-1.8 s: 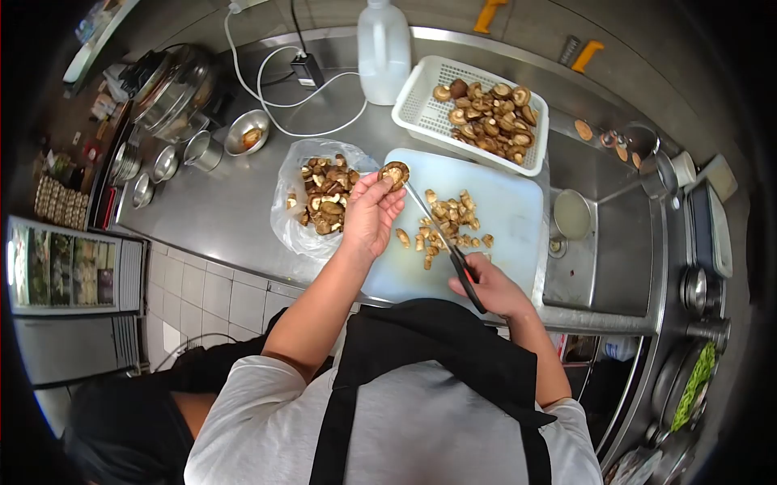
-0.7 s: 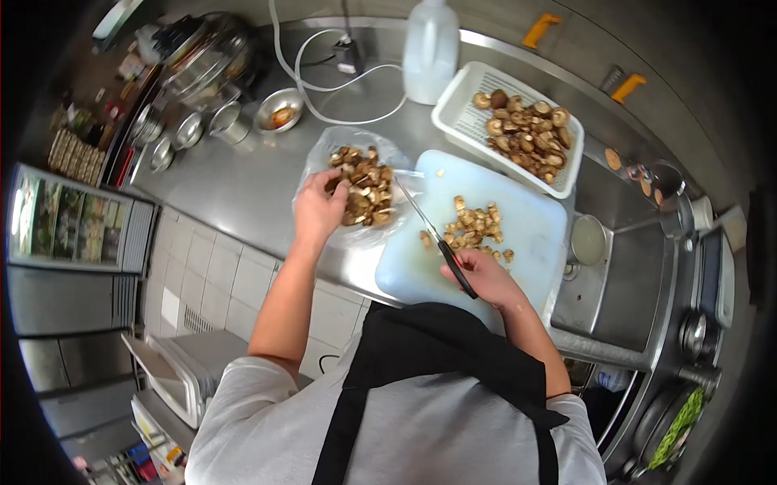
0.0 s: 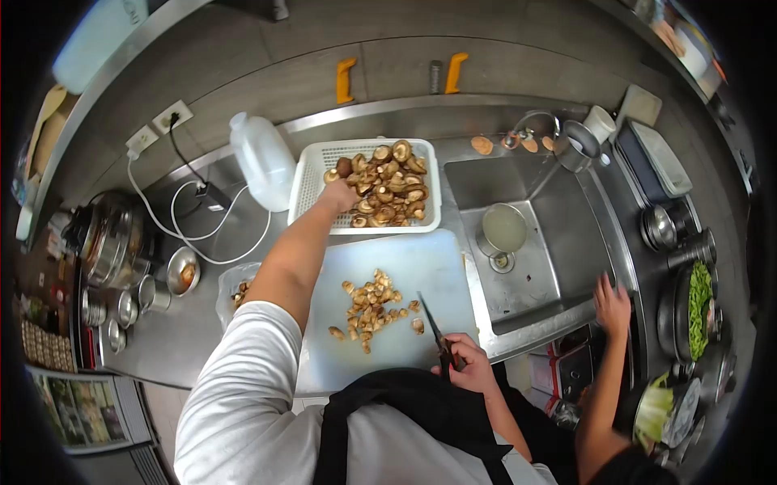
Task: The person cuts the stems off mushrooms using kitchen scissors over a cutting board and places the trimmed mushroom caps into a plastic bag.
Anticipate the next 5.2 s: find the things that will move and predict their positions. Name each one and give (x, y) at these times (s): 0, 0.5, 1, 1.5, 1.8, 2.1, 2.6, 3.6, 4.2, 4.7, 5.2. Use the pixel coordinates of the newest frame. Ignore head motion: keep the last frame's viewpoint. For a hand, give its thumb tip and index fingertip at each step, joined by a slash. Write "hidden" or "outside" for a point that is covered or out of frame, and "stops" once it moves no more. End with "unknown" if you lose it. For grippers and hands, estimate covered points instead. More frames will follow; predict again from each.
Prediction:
kitchen scissors with black and red handles: (438, 337) (411, 319) (384, 337) (386, 336) (390, 333) (396, 332) (394, 333) (388, 342) (401, 334) (418, 326) (357, 343)
brown shiitake mushroom: hidden (331, 188) (319, 295) (323, 303) (325, 309) (316, 308) (326, 318) (338, 309) (348, 313) (321, 312) (286, 313)
left hand: (355, 197)/(348, 189) (335, 194)/(331, 184) (309, 300)/(310, 283) (313, 308)/(312, 287) (313, 308)/(320, 290) (304, 301)/(317, 288) (319, 299)/(334, 296) (330, 309)/(335, 291) (339, 317)/(346, 298) (317, 315)/(313, 301) (283, 320)/(276, 312)
right hand: (436, 369)/(444, 360) (425, 348)/(427, 345) (404, 371)/(420, 350) (414, 365)/(425, 343) (422, 359)/(431, 342) (426, 361)/(438, 343) (427, 358)/(437, 341) (398, 368)/(411, 367) (414, 359)/(411, 366) (432, 357)/(452, 341) (375, 378)/(389, 361)

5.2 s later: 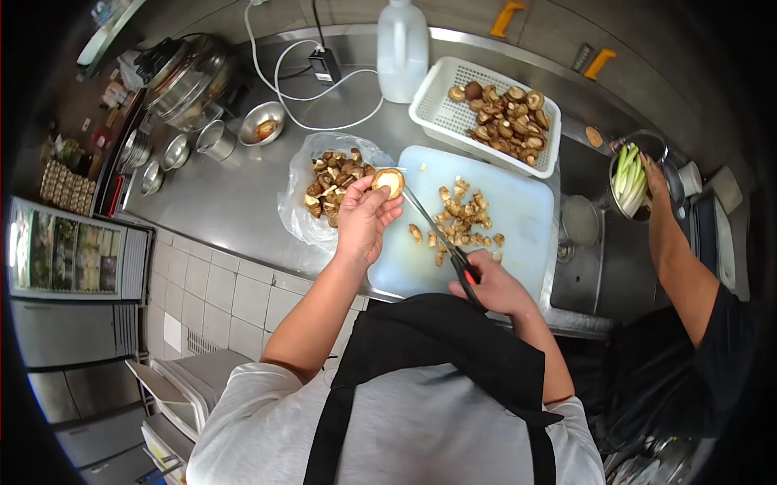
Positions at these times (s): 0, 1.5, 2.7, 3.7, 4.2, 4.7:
kitchen scissors with black and red handles: (447, 245) (394, 234) (497, 273) (499, 251) (495, 238) (489, 237)
brown shiitake mushroom: (388, 184) (337, 187) hidden hidden hidden hidden
brown shiitake mushroom: hidden hidden hidden (454, 146) (443, 175) (445, 174)
left hand: (384, 188)/(375, 180) (330, 194)/(325, 186) (451, 138)/(447, 129) (443, 140)/(452, 144) (435, 171)/(440, 173) (435, 170)/(442, 167)
right hand: (451, 288)/(467, 278) (400, 269)/(416, 266) (487, 309)/(505, 299) (503, 284)/(509, 279) (507, 281)/(531, 260) (500, 281)/(521, 268)

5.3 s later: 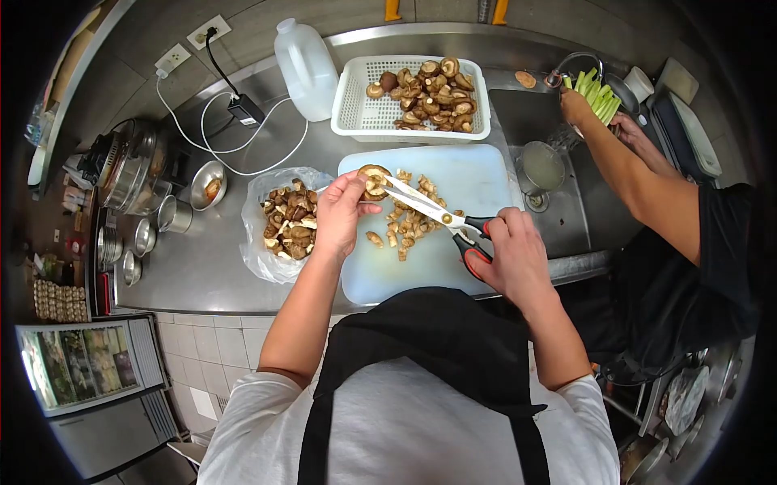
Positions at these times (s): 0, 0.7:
brown shiitake mushroom: (373, 182) (374, 204)
left hand: (361, 177)/(371, 175) (368, 185)/(376, 191)

